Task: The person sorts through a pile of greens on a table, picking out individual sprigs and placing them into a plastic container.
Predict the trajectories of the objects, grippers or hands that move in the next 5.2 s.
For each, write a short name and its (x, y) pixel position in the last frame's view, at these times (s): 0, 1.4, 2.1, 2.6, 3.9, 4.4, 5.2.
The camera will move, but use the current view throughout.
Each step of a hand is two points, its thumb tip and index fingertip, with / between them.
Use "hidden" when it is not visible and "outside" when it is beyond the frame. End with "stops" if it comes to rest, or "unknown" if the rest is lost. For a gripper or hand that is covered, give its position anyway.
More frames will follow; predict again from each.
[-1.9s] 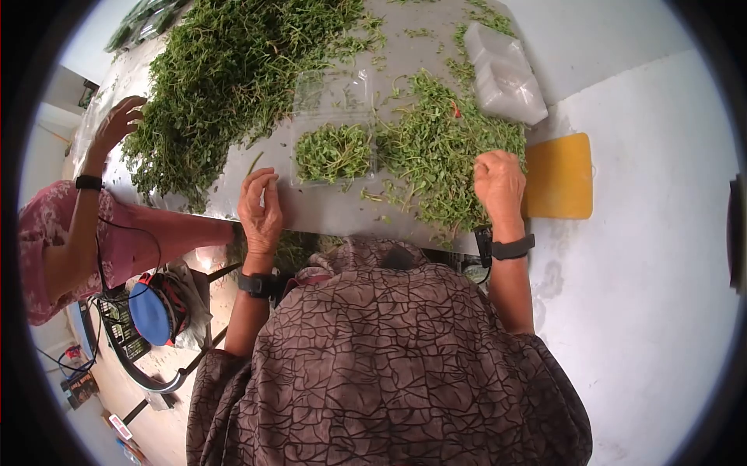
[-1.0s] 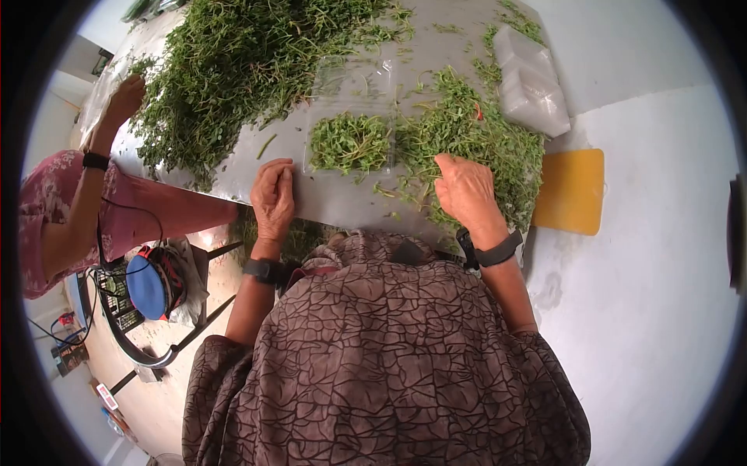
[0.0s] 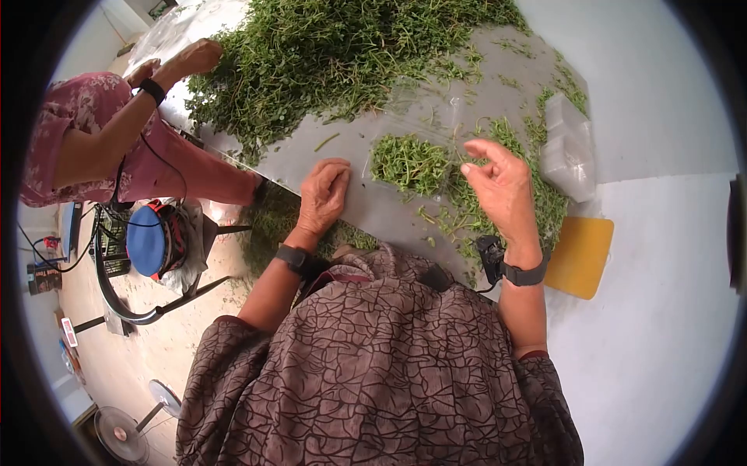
small bunch of green sprigs: hidden (471, 253) (455, 225) (466, 169) hidden hidden hidden
small bunch of green sprigs: hidden hidden hidden hidden hidden (510, 188) (468, 197)
right hand: (467, 169)/(467, 145) (481, 261)/(486, 262) (467, 231)/(471, 230) (475, 176)/(477, 175) (522, 212)/(522, 202) (513, 194)/(513, 184) (480, 198)/(483, 197)

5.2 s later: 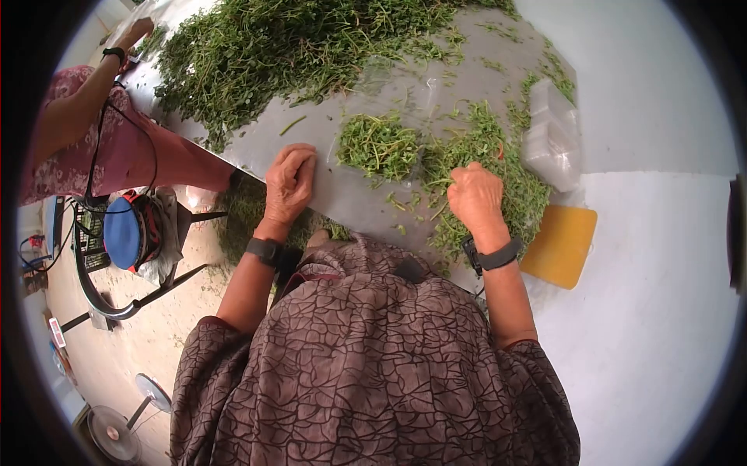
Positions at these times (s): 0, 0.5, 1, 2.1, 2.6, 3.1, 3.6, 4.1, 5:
clear plastic clamshell container with greens: (384, 122) (384, 122) (384, 122) (390, 119) (389, 146) stops
small bunch of green sprigs: (442, 183) (449, 149) (442, 145) hidden hidden hidden hidden hidden hidden
left hand: (311, 159)/(313, 156) (312, 160)/(313, 156) (310, 161)/(312, 155) (309, 153)/(311, 147) (348, 177)/(336, 152) (351, 172)/(373, 143) (347, 159)/(350, 126) (348, 166)/(361, 142) (360, 158)/(386, 135)
right hand: (456, 184)/(459, 183) (459, 155)/(463, 151) (455, 152)/(462, 151) (405, 174)/(414, 181) (419, 200)/(423, 210) (417, 201)/(422, 208) (435, 177)/(444, 162) (431, 165)/(434, 155) (418, 162)/(419, 160)

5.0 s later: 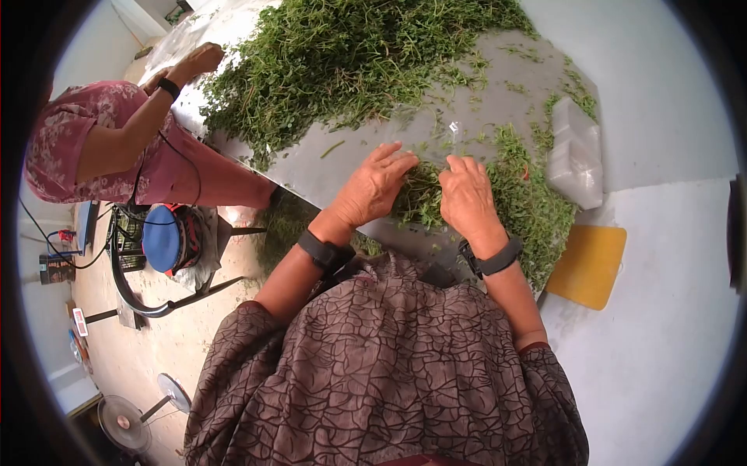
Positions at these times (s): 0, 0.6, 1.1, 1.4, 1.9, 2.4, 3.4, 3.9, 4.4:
left hand: (393, 180)/(416, 159) (380, 210)/(394, 184) (381, 205)/(392, 184) (362, 186)/(368, 166) (387, 190)/(393, 154) (385, 195)/(400, 171) (403, 204)/(411, 174) (396, 205)/(410, 175) (410, 168)/(416, 154)
right hand: (447, 184)/(448, 182) (443, 172)/(435, 151) (415, 168)/(405, 153) (416, 175)/(411, 155) (417, 178)/(406, 172) (450, 195)/(443, 177) (443, 217)/(452, 191) (444, 215)/(444, 197) (467, 194)/(471, 174)

